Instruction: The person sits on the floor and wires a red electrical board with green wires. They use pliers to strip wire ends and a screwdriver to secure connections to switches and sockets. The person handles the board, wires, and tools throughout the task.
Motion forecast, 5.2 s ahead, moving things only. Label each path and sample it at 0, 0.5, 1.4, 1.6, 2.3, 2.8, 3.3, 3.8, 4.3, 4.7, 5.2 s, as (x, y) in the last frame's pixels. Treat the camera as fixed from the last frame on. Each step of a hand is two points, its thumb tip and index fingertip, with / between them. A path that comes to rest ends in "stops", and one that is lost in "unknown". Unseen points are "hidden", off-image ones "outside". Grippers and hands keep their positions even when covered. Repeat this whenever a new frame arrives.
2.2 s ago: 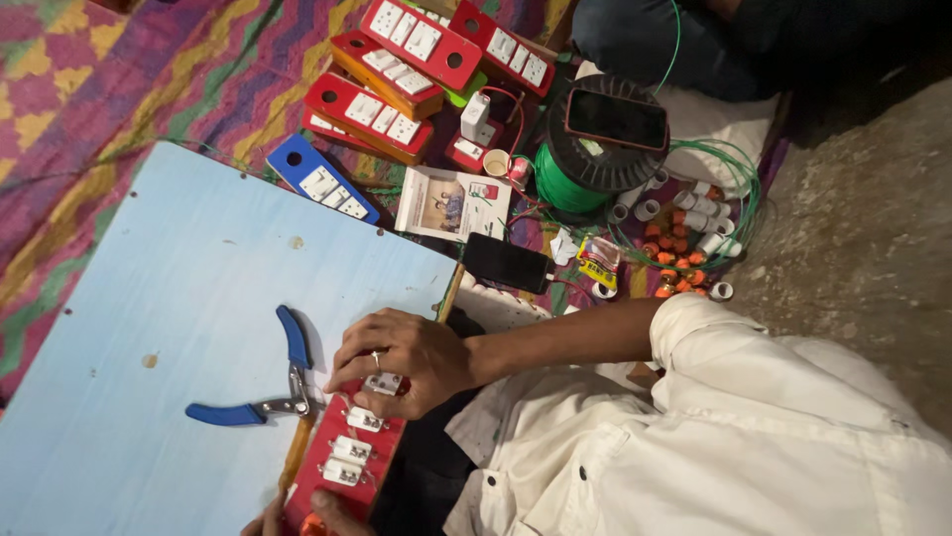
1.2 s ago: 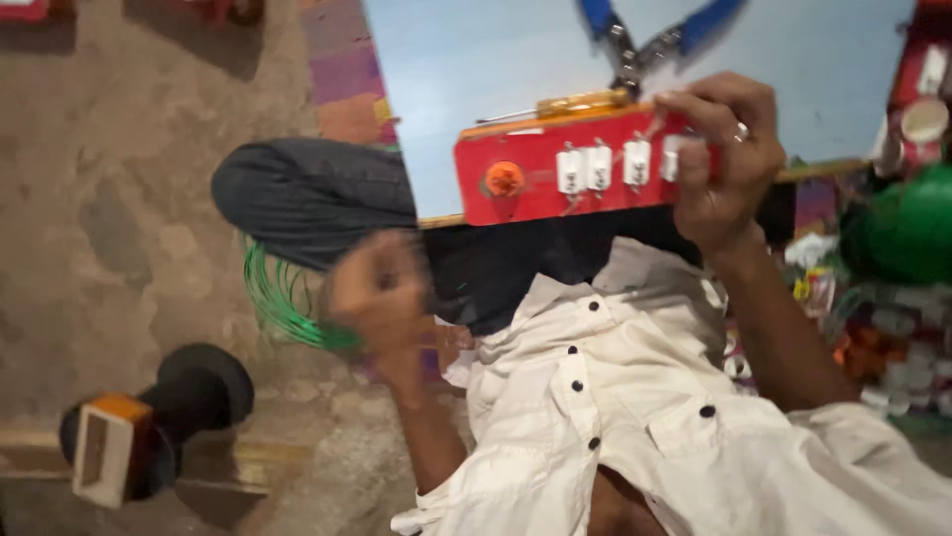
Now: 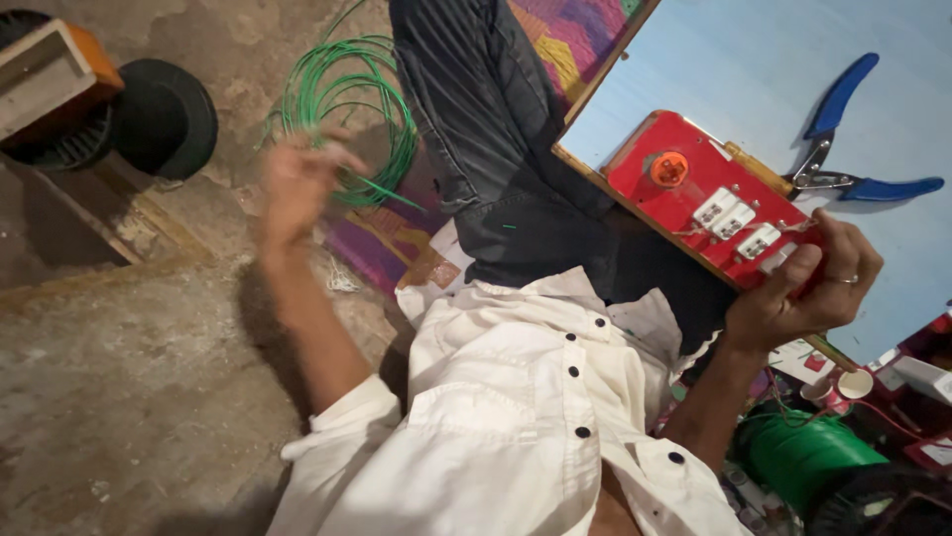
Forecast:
red electrical switch board: (717, 205) (743, 223) stops
blue-handled wire stripper pliers: (840, 156) (840, 156) (840, 156) (840, 156) (897, 374) (753, 364) (877, 191) hidden hidden hidden hidden
yellow-handled screwdriver: (748, 162) (748, 162) (748, 162) (748, 162) (748, 162) (748, 162) (748, 162) (951, 284) (831, 318) (814, 326) (816, 322)
coil of green wire: (345, 122) (390, 141) (425, 141) (413, 141) (455, 144) (496, 144) (449, 133) (448, 130) (450, 129) (443, 128) (440, 126)
left hand: (343, 168)/(363, 157) (546, 259)/(542, 252) (660, 350)/(676, 329) (662, 304)/(647, 314) (747, 310)/(772, 287) (765, 329)/(777, 315) (755, 284)/(721, 269) (756, 278)/(742, 268) (768, 293)/(776, 271) (768, 291)/(773, 278) (766, 311)/(751, 285)
right hand: (811, 250)/(833, 215) (613, 329)/(592, 314) (683, 357)/(696, 340) (779, 240)/(802, 226) (863, 378)/(843, 333) (734, 346)/(768, 345) (824, 198)/(924, 174) (934, 270)/outside (839, 370)/(887, 362) (795, 354)/(823, 348) (781, 348)/(803, 356)

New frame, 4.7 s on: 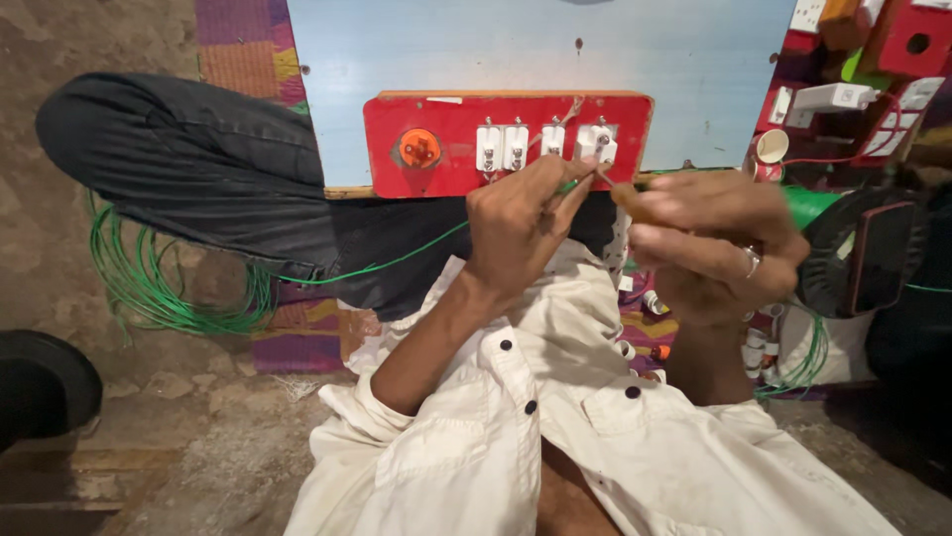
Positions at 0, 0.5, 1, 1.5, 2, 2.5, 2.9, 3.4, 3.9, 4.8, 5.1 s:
blue-handled wire stripper pliers: hidden hidden hidden hidden hidden hidden hidden hidden (784, 45) (597, 238) (614, 234)
yellow-handled screwdriver: (632, 199) (629, 196) (628, 188) (628, 191) (636, 198) (659, 196) (660, 208) (558, 83) stops
left hand: (593, 175)/(585, 165) (601, 198)/(569, 188) (540, 208)/(560, 166) (540, 206)/(562, 169) (587, 188)/(595, 149) (584, 184)/(608, 150) (578, 195)/(611, 150) (622, 172)/(612, 141) (571, 197)/(553, 170) (560, 234)/(551, 215) (577, 223)/(543, 234)
right hand: (634, 236)/(649, 218) (618, 240)/(636, 239) (655, 246)/(658, 232) (648, 235)/(654, 228) (640, 221)/(654, 211) (665, 230)/(679, 198) (688, 225)/(698, 209) unknown

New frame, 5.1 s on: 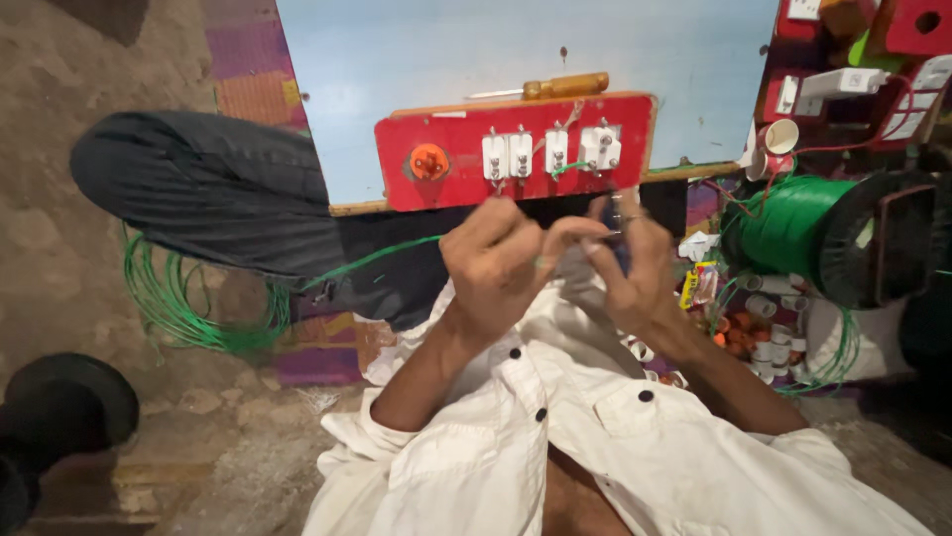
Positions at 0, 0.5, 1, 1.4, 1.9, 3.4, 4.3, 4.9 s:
blue-handled wire stripper pliers: (614, 231) (650, 186) (650, 188) (660, 187) outside (540, 62) stops
yellow-handled screwdriver: (546, 89) (546, 89) (546, 89) (546, 89) (546, 89) (618, 217) (600, 173) (594, 186)
coil of green wire: (205, 295) (200, 294) (197, 292) (194, 295) (189, 297) (201, 287) (189, 290) (185, 290)
left hand: (576, 221)/(542, 234) (585, 173)/(601, 153) (573, 171)/(591, 145) (626, 167)/(601, 151) (589, 181)/(556, 187) (535, 180)/(543, 157) (565, 179)/(540, 174) (563, 183)/(542, 168)
right hand: (595, 240)/(602, 217) (629, 188)/(660, 122) (642, 195)/(663, 125) (649, 198)/(661, 166) (588, 61)/outside (582, 179)/(577, 166) (654, 215)/(669, 192) (640, 202)/(635, 198)

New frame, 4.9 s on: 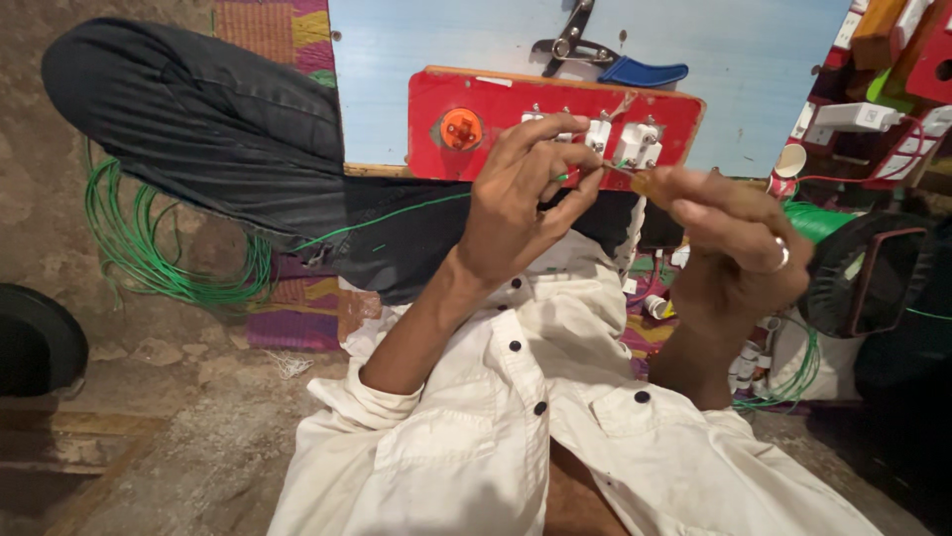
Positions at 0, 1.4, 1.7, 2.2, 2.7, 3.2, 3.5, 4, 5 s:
blue-handled wire stripper pliers: (595, 46) (595, 46) (595, 46) (595, 46) (595, 46) (595, 46) (595, 46) (595, 46) outside
yellow-handled screwdriver: (646, 183) (608, 181) (580, 169) (560, 185) (571, 199) (573, 184) (574, 189) (566, 191) (453, 58)
coil of green wire: (177, 235) (156, 237) (149, 240) (141, 235) (140, 237) stops
left hand: (598, 175)/(583, 156) (547, 161)/(508, 177) (541, 158)/(514, 154) (516, 203)/(493, 182) (502, 190)/(510, 143) (532, 177)/(531, 131) (543, 160)/(518, 130) (539, 164)/(524, 129) (454, 167)/(455, 111)
right hand: (693, 207)/(688, 202) (629, 223)/(685, 176) (610, 189)/(634, 172) (558, 232)/(583, 231) (598, 228)/(612, 225) (612, 211)/(620, 200) (575, 240)/(611, 217) (565, 215)/(578, 197) outside

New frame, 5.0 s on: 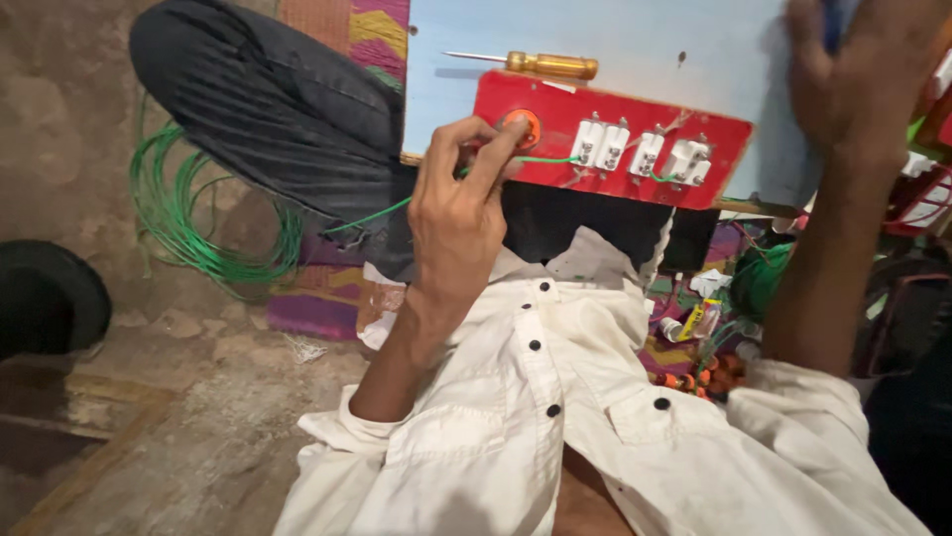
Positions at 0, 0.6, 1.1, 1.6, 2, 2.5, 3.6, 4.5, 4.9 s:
blue-handled wire stripper pliers: (833, 22) (525, 213) (550, 239) (603, 245) (633, 215) (694, 205) (734, 25) stops
yellow-handled screwdriver: (531, 63) (531, 63) (531, 63) (531, 63) (531, 63) (531, 63) (560, 141) (552, 158) (635, 210)
coil of green wire: (214, 205) (204, 208) (209, 210) (215, 208) (228, 205) (222, 207) (204, 209) (195, 208) (203, 208)
left hand: (508, 168)/(522, 115) (492, 167)/(456, 130) (513, 210)/(484, 175) (521, 180)/(491, 186) (559, 180)/(575, 167) (635, 212)/(563, 175) (532, 148)/(490, 162) (535, 155)/(494, 136) (519, 149)/(474, 152)
right hand: (833, 7)/outside (511, 232)/(505, 215) (537, 250)/(548, 216) (573, 246)/(596, 210) (616, 225)/(651, 175) (643, 206)/(673, 181) (587, 135)/(594, 124) (555, 212)/(548, 192) (553, 186)/(577, 166)

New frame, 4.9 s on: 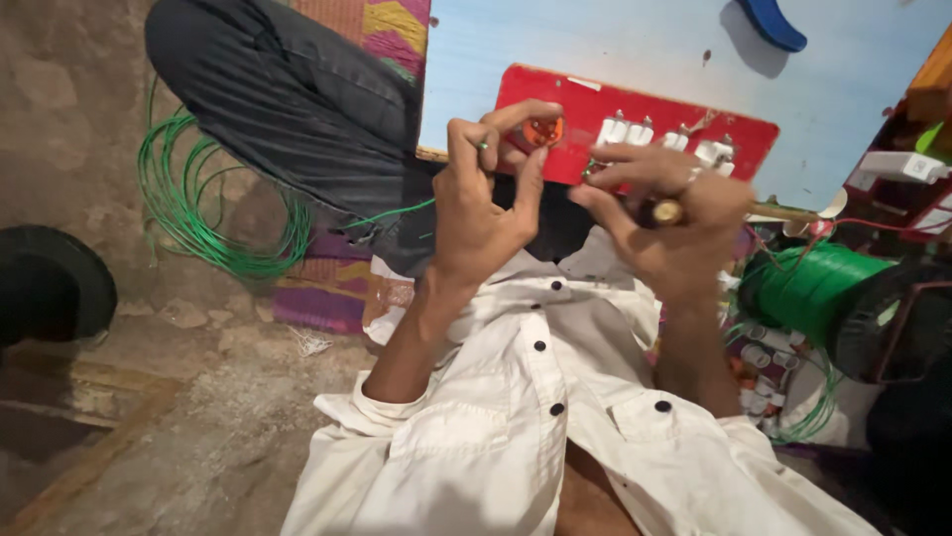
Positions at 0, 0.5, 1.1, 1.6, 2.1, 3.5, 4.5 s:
yellow-handled screwdriver: (663, 210) (606, 219) (602, 199) (604, 194) (634, 185) (584, 156) (792, 234)
coil of green wire: (225, 198) (231, 197) (233, 196) (231, 196) (230, 197) (242, 202) (292, 194)
left hand: (543, 145)/(498, 147) (538, 147)/(492, 141) (531, 152)/(494, 146) (529, 152)/(498, 145) (528, 160)/(490, 160) (542, 171)/(502, 168) (702, 206)/(696, 186)
right hand: (577, 184)/(603, 164) (554, 169)/(569, 158) (551, 159)/(567, 145) (556, 158)/(567, 142) (556, 167)/(627, 85) (545, 197)/(561, 179) (799, 255)/(859, 249)

